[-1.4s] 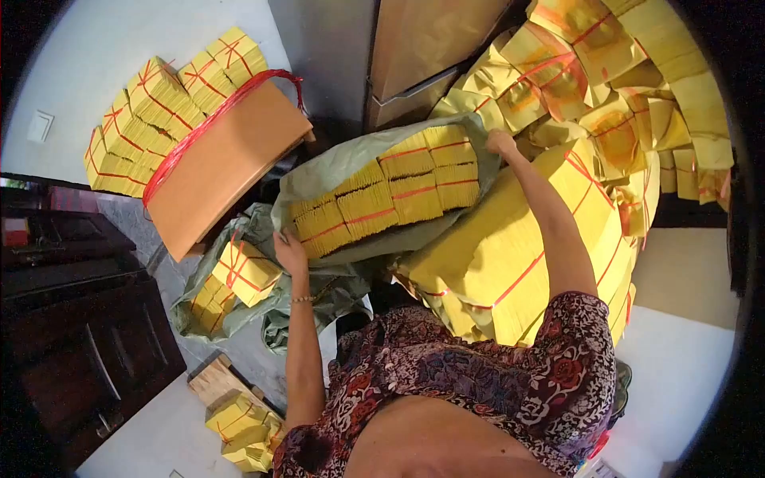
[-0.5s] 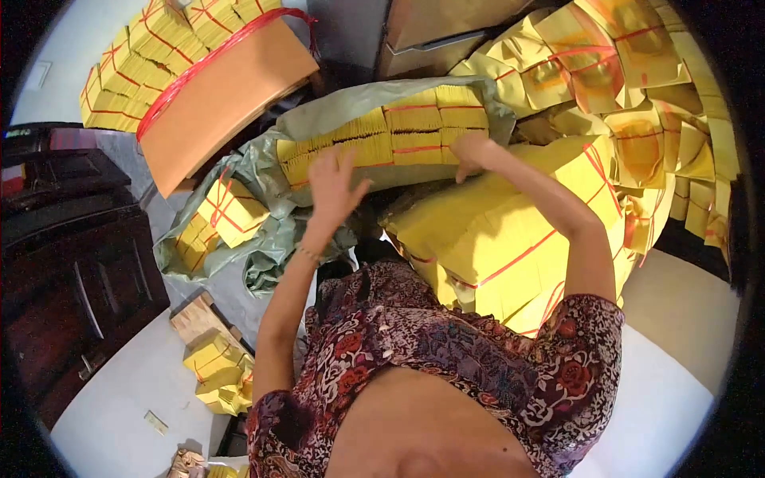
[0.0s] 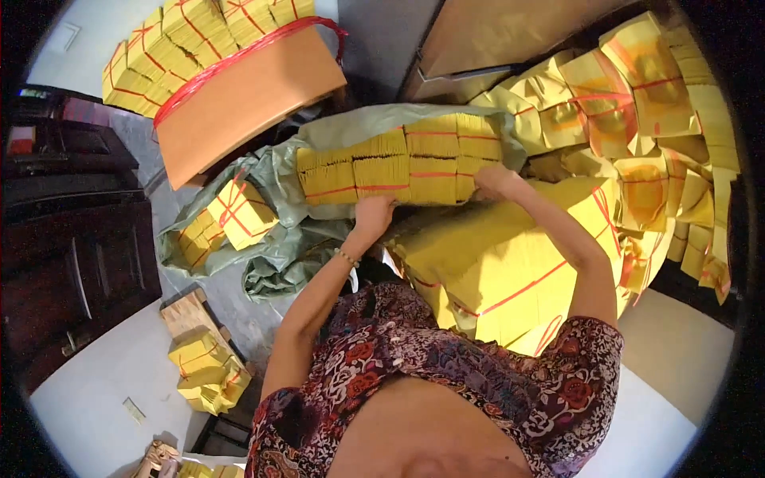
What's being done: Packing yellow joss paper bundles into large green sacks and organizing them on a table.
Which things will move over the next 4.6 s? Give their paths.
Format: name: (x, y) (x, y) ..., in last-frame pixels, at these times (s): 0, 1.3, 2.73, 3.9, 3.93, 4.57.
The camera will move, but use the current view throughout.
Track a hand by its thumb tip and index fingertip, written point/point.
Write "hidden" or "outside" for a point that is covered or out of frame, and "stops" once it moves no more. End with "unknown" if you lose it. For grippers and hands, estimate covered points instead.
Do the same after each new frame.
large green woven sack: (404, 161) (441, 138) stops
large green woven sack: (225, 221) (225, 221) (249, 201) (246, 205) (248, 204) (260, 188)
yellow joss paper bundle tied with red string: (241, 213) (248, 205) (251, 233) (282, 199) (282, 198) (296, 159)
left hand: (389, 208)/(391, 201) (239, 221)/(241, 221) (238, 263)/(254, 242) (265, 218)/(285, 195) (268, 219)/(287, 197) (275, 175)/(293, 158)
right hand: (477, 195)/(483, 189) (280, 215)/(285, 189) (288, 206)/(294, 197) (288, 156)/(290, 133) (285, 155)/(287, 131) (322, 102)/(326, 99)

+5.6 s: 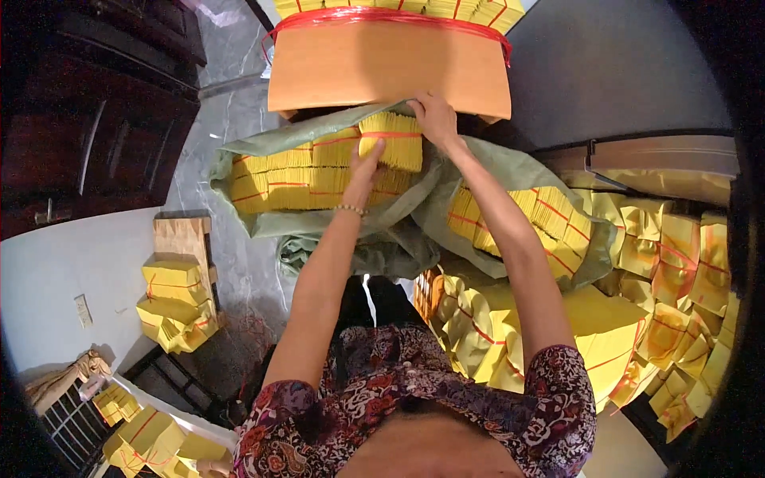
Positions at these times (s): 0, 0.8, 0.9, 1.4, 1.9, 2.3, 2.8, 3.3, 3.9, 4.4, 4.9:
large green woven sack: (325, 173) (328, 174) (324, 174) (318, 185) (309, 186) (317, 180) (297, 187) (283, 190) (302, 190) (286, 181) (275, 184)
yellow joss paper bundle tied with red string: (391, 141) (388, 141) (387, 144) (360, 154) stops
left hand: (383, 140)/(370, 138) (397, 139)/(408, 140) (399, 146)/(406, 146) (325, 270)/(316, 261) (265, 216)/(257, 223) (257, 204)/(260, 203) (227, 210)/(228, 212) (235, 168)/(231, 159) (259, 170)/(261, 149) (240, 150)/(244, 142) (247, 150)/(252, 149)
right hand: (412, 102)/(415, 100) (446, 141)/(450, 137) (446, 140)/(448, 135) (397, 185)/(399, 168) (396, 225)/(395, 219) (310, 252)/(329, 250) (284, 232)/(289, 232) (255, 245)/(257, 245) (244, 233)/(260, 230) (253, 229)/(254, 233) (240, 238)/(244, 245)

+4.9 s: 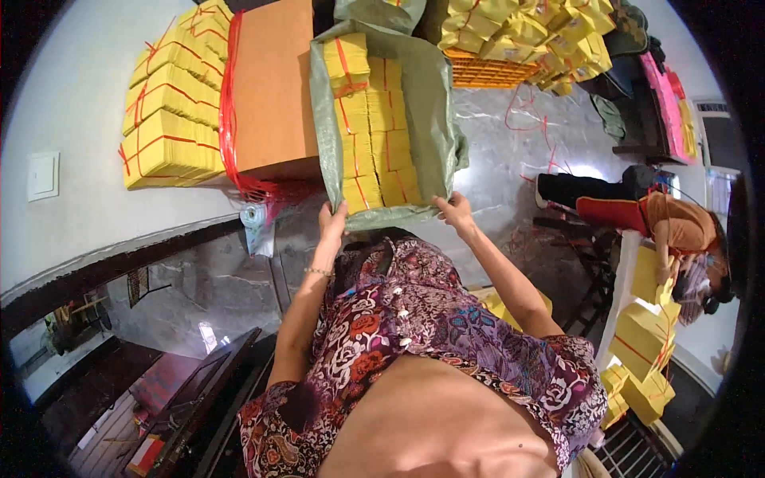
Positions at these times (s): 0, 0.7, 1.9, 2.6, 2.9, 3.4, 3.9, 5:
large green woven sack: (382, 129) (377, 129) (387, 158) (392, 166) (393, 156) (421, 129) stops
yellow joss paper bundle tied with red string: (159, 149) (159, 149) (159, 149) (159, 149) (159, 149) (159, 149) (159, 149) (341, 54)
left hand: (345, 200)/(342, 202) (349, 152)/(317, 149) (335, 191)/(347, 187) (351, 191)/(363, 193) (328, 202)/(339, 202) (280, 206)/(281, 199) (140, 197)/(157, 199) (281, 115)/(275, 96)
right hand: (434, 195)/(439, 198) (428, 115)/(441, 118) (451, 172)/(438, 173) (461, 180)/(446, 184) (482, 162)/(466, 161) (457, 151)/(464, 141) (228, 134)/(238, 131) (377, 101)/(415, 33)

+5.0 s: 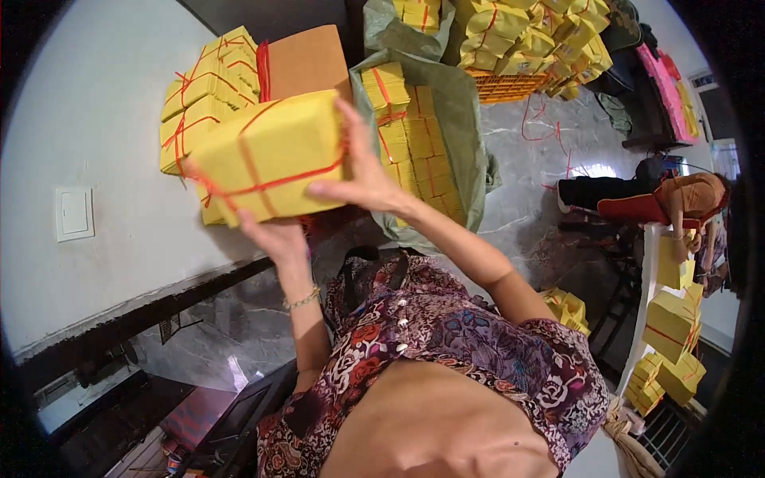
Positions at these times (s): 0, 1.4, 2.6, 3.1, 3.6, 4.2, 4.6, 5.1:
large green woven sack: (421, 149) (421, 149) (431, 175) (434, 163) (423, 170) stops
yellow joss paper bundle tied with red string: (273, 158) (451, 139) (439, 108) (449, 99) (445, 99) (437, 109) stops
yellow joss paper bundle tied with red string: (195, 129) (195, 129) (195, 129) (195, 129) (195, 129) (195, 129) (195, 129) (159, 172)
left hand: (240, 211)/(237, 181) (434, 134)/(429, 133) (444, 61)/(450, 60) (448, 72)/(449, 60) (398, 124)/(413, 97) (352, 157)/(356, 144) (218, 206)/(216, 200) (170, 165)/(192, 165)
right hand: (313, 189)/(345, 104) (449, 135)/(468, 179) (444, 126)/(432, 136) (452, 110)/(433, 115) (452, 110)/(430, 112) (423, 152)/(420, 152) (285, 140)/(284, 143) (205, 135)/(227, 130)

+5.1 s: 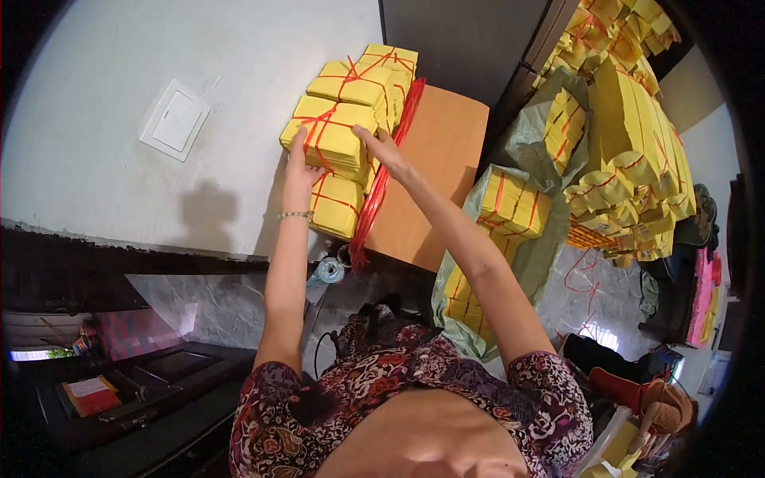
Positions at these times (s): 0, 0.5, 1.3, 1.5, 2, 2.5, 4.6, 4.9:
yellow joss paper bundle tied with red string: (327, 134) (340, 162) (508, 263) (490, 271) (486, 258) (478, 243) (489, 238) (489, 238)
yellow joss paper bundle tied with red string: (351, 88) (351, 88) (351, 88) (351, 88) (351, 88) (351, 88) (435, 145) (500, 211)
left hand: (299, 127)/(308, 140) (289, 174)/(303, 157) (483, 237)/(472, 229) (460, 249)/(443, 217) (455, 255)/(447, 237) (453, 261)/(450, 247) (372, 151)/(385, 132) (432, 194)/(450, 187)
right hand: (356, 126)/(366, 132) (353, 175)/(389, 141) (514, 283)/(513, 285) (498, 279)/(497, 304) (488, 246)/(497, 289) (487, 259)/(481, 266) (406, 205)/(454, 164) (460, 265)/(539, 241)

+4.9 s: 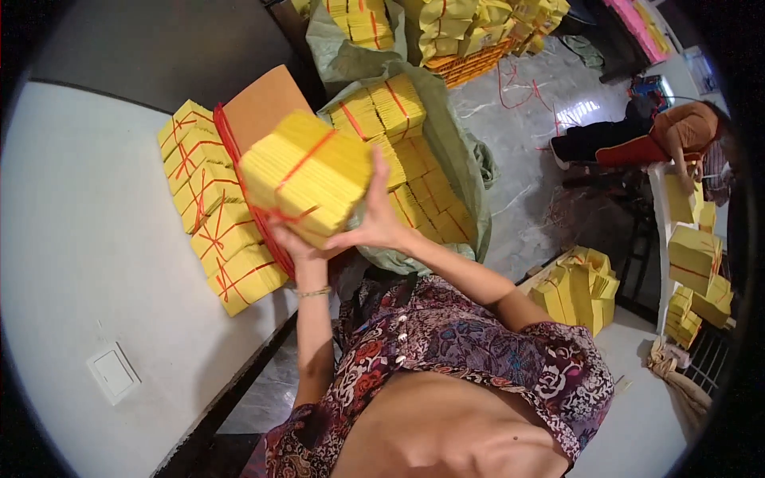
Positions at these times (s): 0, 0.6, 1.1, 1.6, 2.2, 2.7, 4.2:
yellow joss paper bundle tied with red string: (307, 177) (434, 186) (418, 160) (416, 150) (421, 146) (391, 156) (391, 156)
yellow joss paper bundle tied with red string: (246, 278) (246, 278) (246, 278) (246, 278) (246, 278) (246, 278) (317, 235)
left hand: (268, 215)/(282, 185) (398, 196)/(384, 189) (378, 208)/(367, 196) (390, 194)/(381, 176) (358, 219)/(353, 204) (255, 302)/(254, 305) (288, 263)/(296, 231)
right hand: (330, 246)/(379, 148) (440, 193)/(481, 203) (411, 145)/(458, 172) (451, 158)/(446, 181) (441, 155)/(421, 159) (325, 206)/(321, 204) (346, 272)/(378, 181)

